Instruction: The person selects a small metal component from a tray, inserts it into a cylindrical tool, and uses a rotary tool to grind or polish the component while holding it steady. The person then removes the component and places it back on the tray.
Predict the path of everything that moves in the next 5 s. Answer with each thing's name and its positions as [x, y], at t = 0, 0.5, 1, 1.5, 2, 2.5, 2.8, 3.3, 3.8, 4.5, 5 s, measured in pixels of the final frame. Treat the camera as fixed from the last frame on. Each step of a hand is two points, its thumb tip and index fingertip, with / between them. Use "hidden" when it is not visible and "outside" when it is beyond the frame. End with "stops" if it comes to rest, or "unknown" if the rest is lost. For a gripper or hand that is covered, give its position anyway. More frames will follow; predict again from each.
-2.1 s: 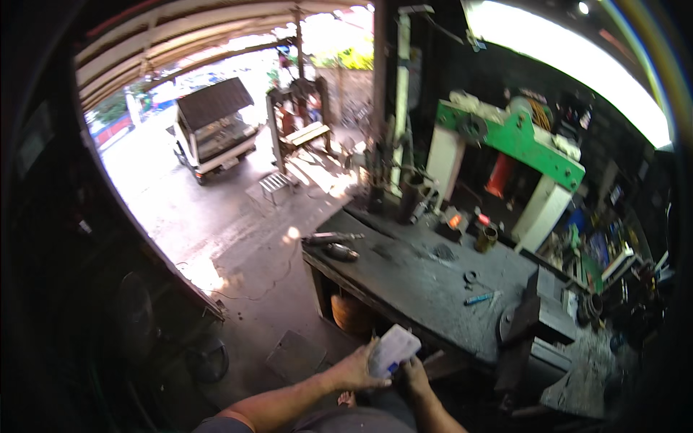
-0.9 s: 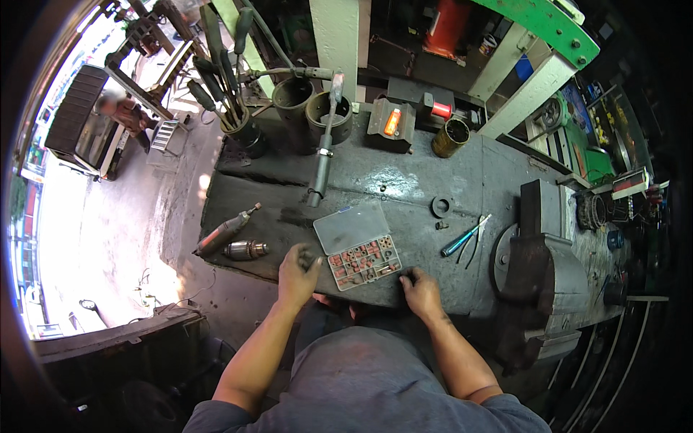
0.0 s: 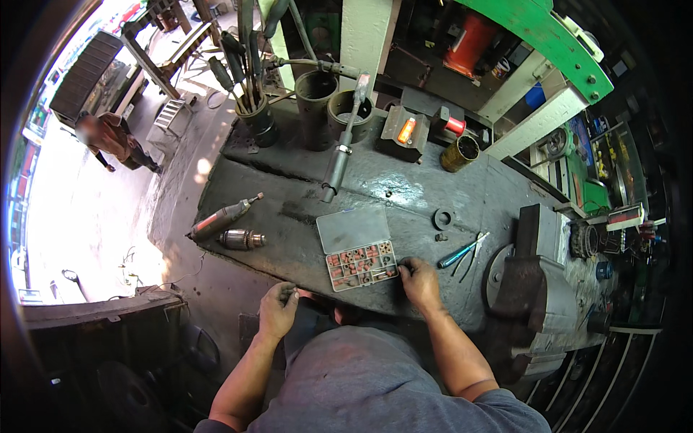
small metal mandrel bit: hidden hidden hidden hidden hidden hidden hidden [387, 274] [344, 314] [379, 273] [371, 279]
left hand: [295, 293]/[292, 285] [287, 306]/[283, 299] [289, 304]/[286, 297] [287, 304]/[283, 297] [283, 309]/[279, 302] [287, 308]/[283, 302] [287, 308]/[283, 302] [290, 310]/[286, 304] [341, 324]/[341, 309] [316, 313]/[312, 307] [304, 308]/[305, 299]
right hand: [400, 268]/[402, 264] [402, 262]/[403, 259] [407, 268]/[410, 264] [403, 276]/[406, 271] [407, 276]/[410, 273] [391, 277]/[391, 270] [390, 276]/[390, 270] [396, 267]/[397, 262] [344, 314]/[343, 301] [377, 274]/[389, 275] [382, 270]/[391, 271]

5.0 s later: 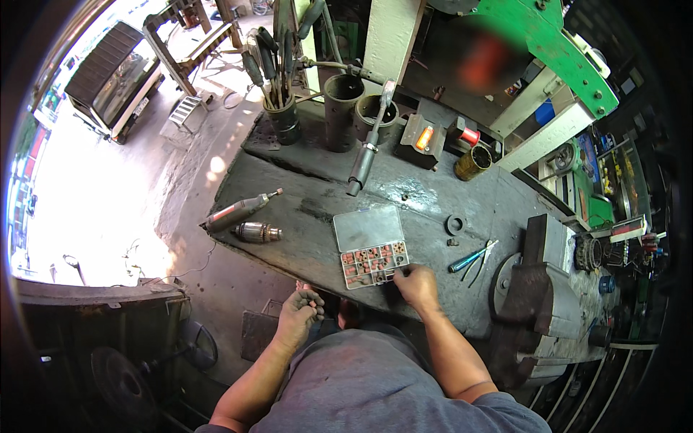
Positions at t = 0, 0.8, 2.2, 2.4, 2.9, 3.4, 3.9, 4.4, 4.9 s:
small metal mandrel bit: [383, 280] [367, 289] [364, 300] [361, 298] [358, 304] [359, 311] [360, 308] [362, 306] [360, 311]
left hand: [315, 305]/[316, 296] [364, 297]/[365, 286] [360, 302]/[362, 292] [355, 304]/[357, 291] [353, 307]/[357, 292] [354, 309]/[359, 295] stops
right hand: [394, 272]/[401, 274] [365, 295]/[361, 300] [367, 304]/[371, 299] [364, 306]/[369, 302] [359, 314]/[363, 310] [360, 319]/[362, 321] [362, 316]/[363, 318] [366, 315]/[368, 311] [361, 320]/[361, 319]

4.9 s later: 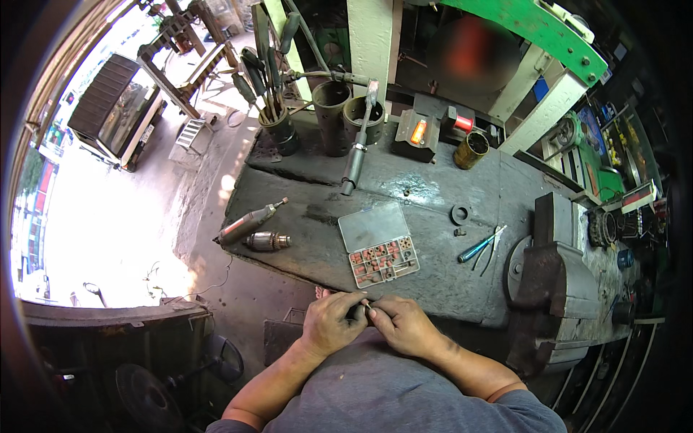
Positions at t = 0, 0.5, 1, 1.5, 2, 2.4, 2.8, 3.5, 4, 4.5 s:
small metal mandrel bit: [368, 307] [364, 311] [366, 307] [372, 326] [370, 316] [369, 325] [373, 317] [374, 312] stops
left hand: [363, 306]/[365, 294] [359, 313]/[362, 301] [359, 316]/[359, 300] [370, 330]/[365, 322] [373, 324]/[370, 314] [364, 322]/[357, 328] [370, 325]/[370, 315] [369, 319]/[368, 305] stops
right hand: [369, 316]/[370, 315] [366, 321]/[373, 320] [368, 309]/[368, 308] [375, 326]/[377, 326] [372, 323]/[374, 317] [374, 333]/[379, 327] [377, 326]/[379, 317] [378, 318]/[378, 311] stops

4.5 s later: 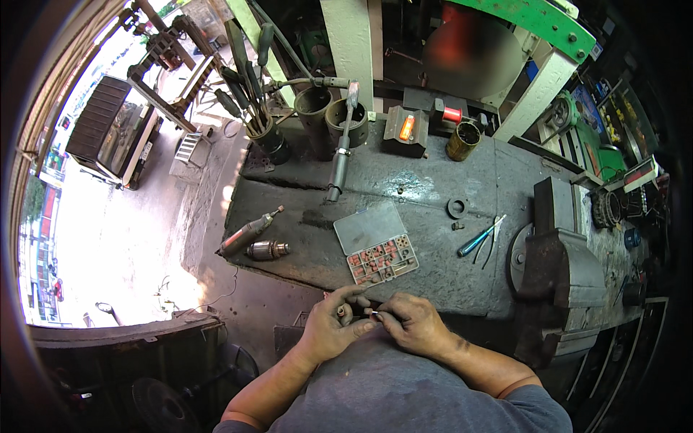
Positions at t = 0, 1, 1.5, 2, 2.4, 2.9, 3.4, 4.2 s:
small metal mandrel bit: [374, 312] [368, 313] [399, 273] hidden hidden hidden hidden hidden
left hand: [367, 317]/[367, 305] [370, 318]/[367, 306] [340, 307]/[344, 299] [349, 308]/[346, 303] [341, 315]/[339, 308] [338, 316]/[337, 309] [358, 301]/[357, 294] [387, 263]/[387, 247]
right hand: [378, 317]/[380, 313] [370, 315]/[373, 313] [405, 277]/[405, 270] [404, 244]/[405, 241] [406, 243]/[408, 243] [404, 241]/[410, 241] [420, 237]/[420, 235] [409, 263]/[406, 258]

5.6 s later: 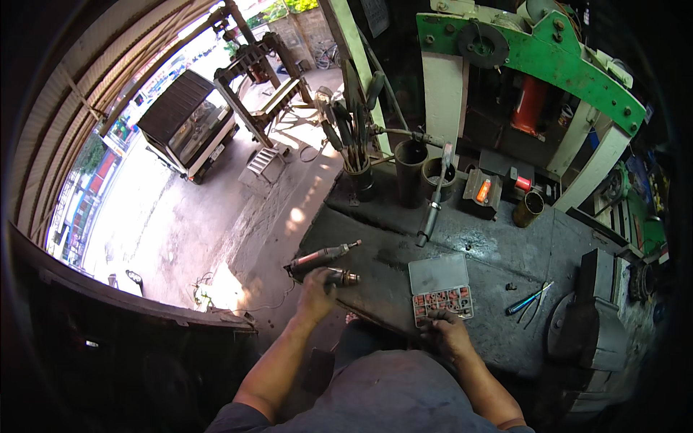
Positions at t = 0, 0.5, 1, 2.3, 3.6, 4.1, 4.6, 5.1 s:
grey rotary tool: [321, 258] [332, 250] [302, 286] [310, 310] [296, 310] [300, 313] [307, 318] [323, 250]
left hand: [333, 286]/[333, 270] [331, 265]/[334, 244] [290, 297]/[310, 271] [300, 324]/[325, 300] [279, 325]/[308, 304] [280, 318]/[311, 305] [289, 323]/[324, 310] [323, 263]/[321, 230]
right hand: [434, 317]/[429, 316] [378, 275]/[387, 277] [333, 294]/[342, 292] [342, 329]/[352, 323] [325, 338]/[322, 319] [323, 343]/[312, 326] [333, 345]/[326, 321] [314, 292]/[341, 240]

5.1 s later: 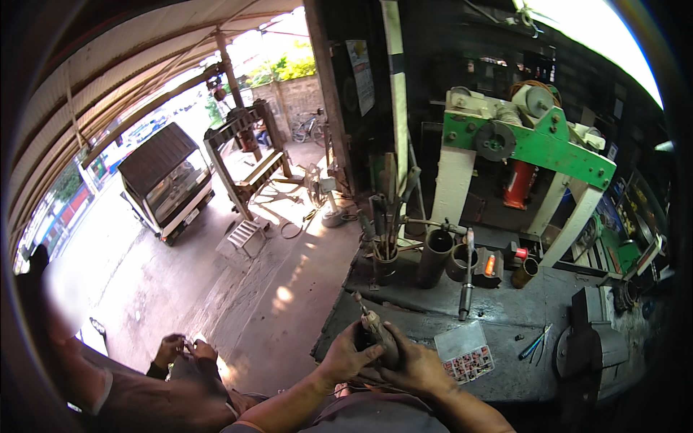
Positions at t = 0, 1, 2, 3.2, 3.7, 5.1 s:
grey rotary tool: [379, 336] [394, 394] [394, 373] [404, 379] [390, 389] [379, 395]
left hand: [380, 347]/[370, 317] [345, 397]/[346, 385] [357, 358]/[362, 343] [374, 354]/[373, 339] [362, 391]/[363, 379] [354, 403]/[352, 391]
right hand: [374, 374]/[391, 325] [414, 405]/[392, 380] [407, 401]/[401, 364] [404, 402]/[405, 370] [429, 415]/[407, 383] [429, 421]/[402, 390]

